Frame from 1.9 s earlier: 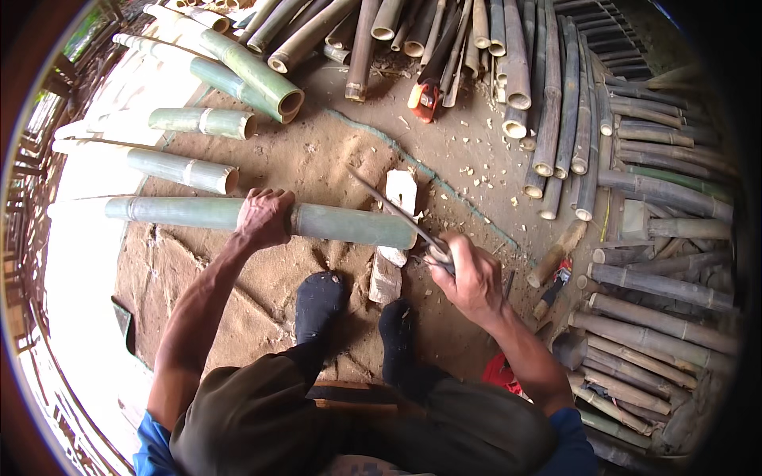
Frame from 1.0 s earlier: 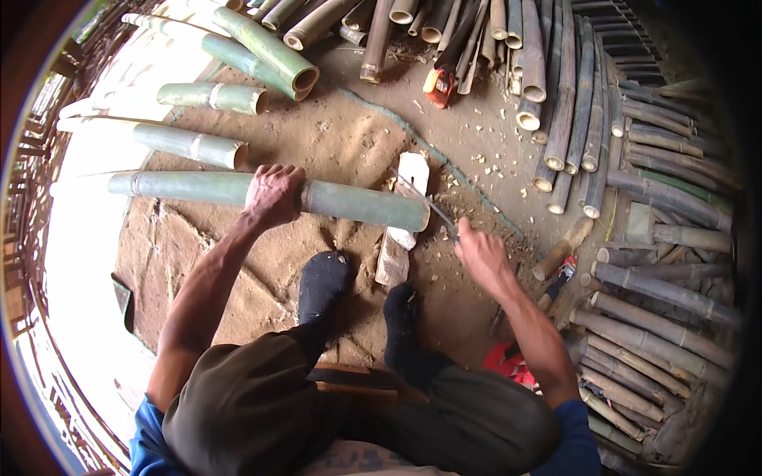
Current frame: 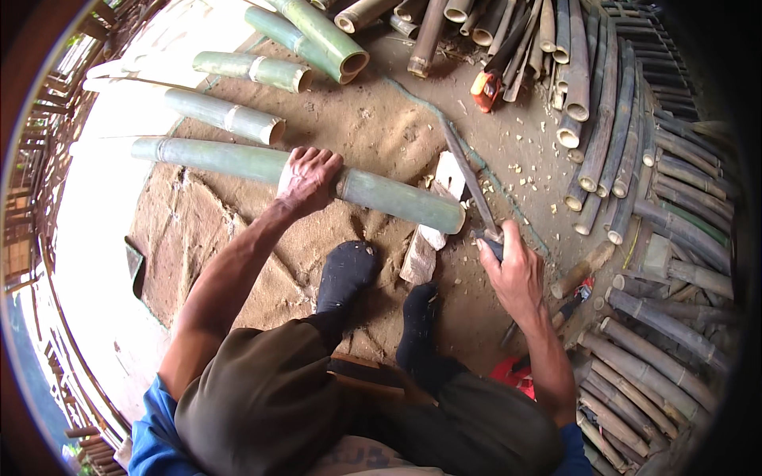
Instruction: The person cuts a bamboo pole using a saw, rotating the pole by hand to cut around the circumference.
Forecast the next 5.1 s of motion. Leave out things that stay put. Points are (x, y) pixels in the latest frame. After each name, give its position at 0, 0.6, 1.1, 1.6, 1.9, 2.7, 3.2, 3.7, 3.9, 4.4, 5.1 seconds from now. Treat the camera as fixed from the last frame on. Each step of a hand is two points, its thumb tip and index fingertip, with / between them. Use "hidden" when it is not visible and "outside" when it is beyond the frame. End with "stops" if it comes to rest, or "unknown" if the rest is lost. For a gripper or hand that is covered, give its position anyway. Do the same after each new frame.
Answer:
curved machete with dark handle: (479, 198) (473, 221) (469, 200) (465, 191) (470, 209) (470, 217) (459, 198) (448, 185) (473, 217) (473, 220) (470, 206)
left hand: (334, 178)/(337, 163) (335, 179)/(338, 163) (319, 200)/(326, 177) (329, 186)/(333, 172) (329, 187)/(331, 174) (332, 178)/(335, 165) (319, 200)/(328, 178) (321, 202)/(329, 179) (329, 200)/(340, 177) (332, 199)/(343, 175) (329, 206)/(338, 181)
right hand: (483, 244)/(498, 231) (493, 258)/(501, 251) (489, 253)/(501, 238) (485, 252)/(503, 240) (486, 258)/(499, 247) (488, 244)/(500, 236) (477, 241)/(491, 231) (466, 240)/(485, 229) (486, 244)/(496, 236) (491, 243)/(503, 238) (486, 259)/(502, 239)

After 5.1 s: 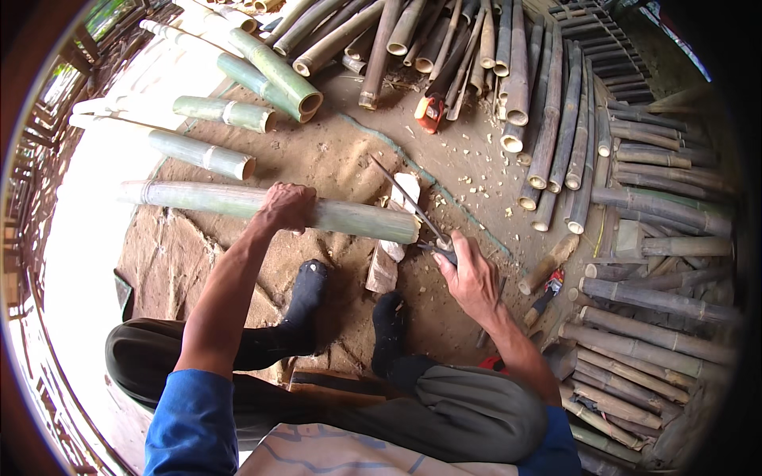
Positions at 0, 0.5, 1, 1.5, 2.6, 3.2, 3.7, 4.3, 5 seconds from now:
long green bamboo pole: (245, 202) (248, 201) (249, 200) (251, 200) (245, 204) (249, 209) (246, 212) (254, 211) (269, 208)
curved machete with dark handle: (418, 212) (417, 218) (431, 229) (437, 231) (412, 204) (435, 233) (442, 215) (421, 234) (441, 239)
left hand: (299, 231)/(305, 207) (300, 229)/(308, 209) (312, 207)/(312, 201) (313, 208)/(315, 199) (308, 234)/(314, 209) (319, 213)/(320, 203) (314, 215)/(315, 201) (244, 209)/(274, 163) (246, 220)/(250, 202)
right hand: (440, 257)/(451, 236) (437, 245)/(445, 232) (445, 256)/(455, 242) (453, 258)/(465, 252) (432, 252)/(448, 240) (449, 255)/(461, 248) (448, 253)/(461, 246) (436, 279)/(446, 256) (436, 277)/(448, 264)

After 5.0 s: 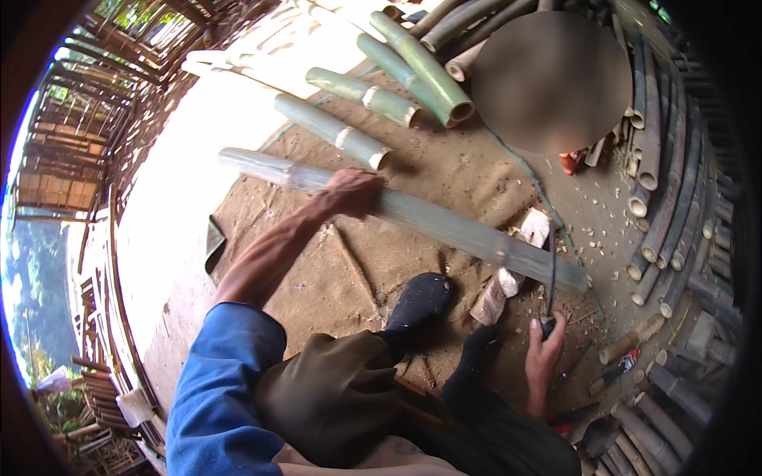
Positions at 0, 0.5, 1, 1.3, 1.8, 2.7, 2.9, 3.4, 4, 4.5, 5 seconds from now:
long green bamboo pole: (391, 205) (380, 209) (439, 230) (472, 245) (483, 249) (487, 248) (481, 248) (482, 248) (486, 249) (489, 252) (490, 242)
curved machete with dark handle: (551, 286) (573, 283) (583, 300) (574, 297) (568, 303) (592, 307) (561, 298) (577, 304) (572, 304) (612, 345) (564, 297)
left hand: (364, 211)/(372, 194) (416, 241)/(434, 208) (413, 235)/(421, 213) (417, 238)/(430, 215) (415, 223)/(420, 211) (423, 222)/(431, 205) (419, 224)/(424, 211) (410, 231)/(423, 212) (405, 241)/(421, 219) (416, 231)/(436, 207) (421, 220)/(430, 208)
right hand: (536, 323)/(550, 312) (551, 316)/(566, 309) (559, 326)/(581, 321) (552, 321)/(567, 321) (561, 324)/(572, 327) (578, 327)/(583, 334) (566, 327)/(571, 332) (566, 329)/(575, 331) (574, 327)/(579, 331) (603, 339)/(599, 344) (553, 321)/(565, 321)

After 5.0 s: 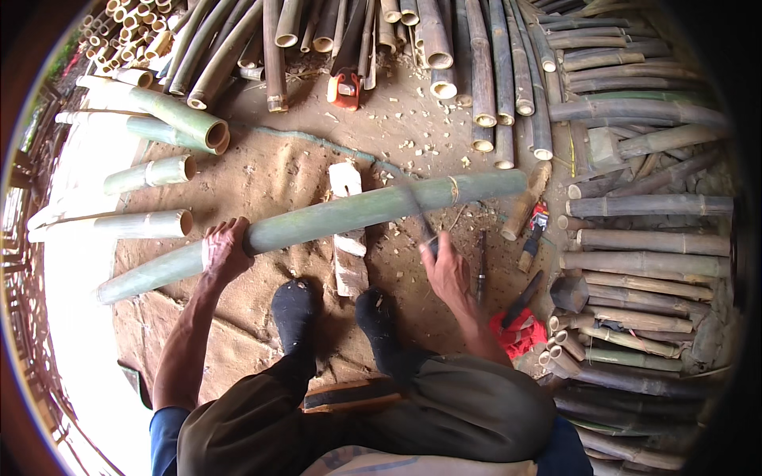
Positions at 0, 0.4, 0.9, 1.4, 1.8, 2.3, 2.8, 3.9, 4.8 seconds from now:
long green bamboo pole: (319, 220) (297, 233) (287, 237) (287, 237) (291, 234) (303, 231) (308, 229) (318, 227) (323, 227)
curved machete with dark handle: (421, 218) (457, 212) (423, 208) (452, 212) (455, 208) (418, 208) (442, 206) (454, 206) (409, 226)
left hand: (247, 246)/(247, 231) (249, 250)/(252, 236) (248, 260)/(250, 241) (246, 267)/(248, 241) (255, 245)/(252, 229) (252, 259)/(252, 235) (248, 270)/(250, 239) (255, 261)/(258, 233) (256, 249)/(255, 230)
right hand: (426, 245)/(439, 237) (454, 236)/(466, 237) (436, 239)/(452, 234) (446, 232)/(458, 232) (449, 234)/(460, 232) (427, 240)/(443, 234) (440, 231)/(453, 229) (457, 228)/(467, 228) (432, 247)/(443, 245)

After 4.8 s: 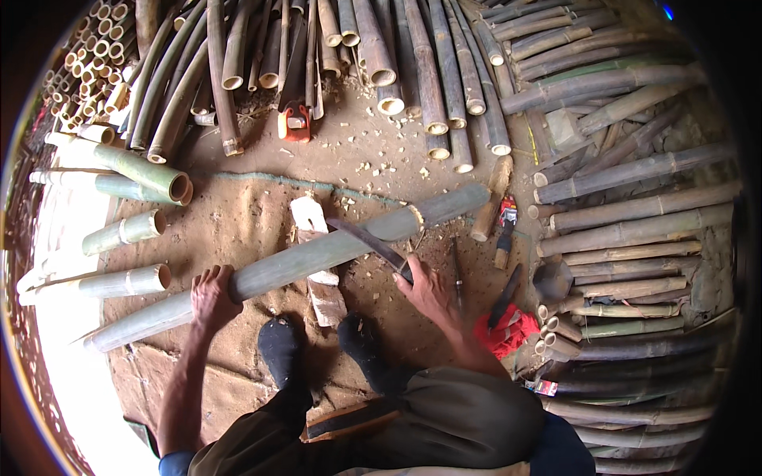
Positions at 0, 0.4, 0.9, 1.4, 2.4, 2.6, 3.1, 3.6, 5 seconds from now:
long green bamboo pole: (295, 262) (297, 259) (284, 264) (224, 286) (283, 264) (307, 258) (320, 251) (317, 252) (288, 263)
curved machete with dark handle: (379, 248) (422, 219) (416, 222) (454, 214) (361, 222) (378, 214) (417, 218) (425, 218) (370, 246)
left hand: (235, 293)/(231, 274) (232, 288)/(231, 275) (236, 296)/(234, 274) (231, 296)/(230, 266) (292, 265)/(293, 243) (286, 269)/(288, 242) (179, 325)/(176, 299) (219, 311)/(216, 277) (249, 279)/(244, 265)
right hand: (404, 264)/(415, 259) (411, 253)/(426, 245) (427, 247)/(437, 245) (448, 240)/(456, 241) (366, 261)/(384, 240) (361, 256)/(379, 240) (391, 245)/(393, 232) (406, 238)/(419, 243) (394, 268)/(409, 262)

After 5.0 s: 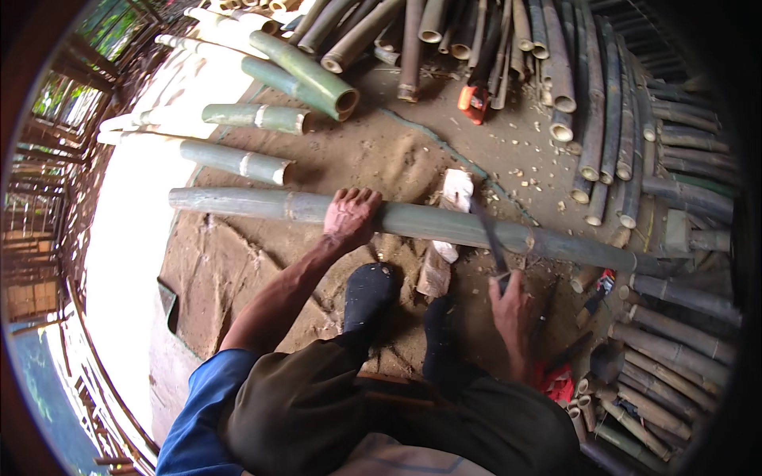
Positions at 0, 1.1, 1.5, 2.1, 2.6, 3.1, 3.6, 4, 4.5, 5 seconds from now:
long green bamboo pole: (417, 221) (443, 224) (439, 224) (440, 224) (441, 223) (438, 224) (441, 225) stops
curved machete with dark handle: (493, 245) (531, 253) (507, 250) (502, 248) (492, 249) (489, 246) (491, 243) (552, 256) (542, 255) (530, 249)
left hand: (372, 217)/(376, 202) (374, 218)/(377, 207) (376, 219)/(382, 200) (375, 224)/(383, 204) (378, 217)/(381, 201) (371, 235)/(379, 207) (376, 225)/(381, 207) (375, 235)/(384, 214) stops
right hand: (503, 276)/(517, 277) (509, 273)/(522, 279) (500, 275)/(513, 278) (501, 275)/(515, 278) (506, 276)/(520, 280) (501, 273)/(513, 278) (500, 274)/(513, 278) (519, 272)/(527, 279) (507, 271)/(517, 276) (506, 273)/(516, 277)

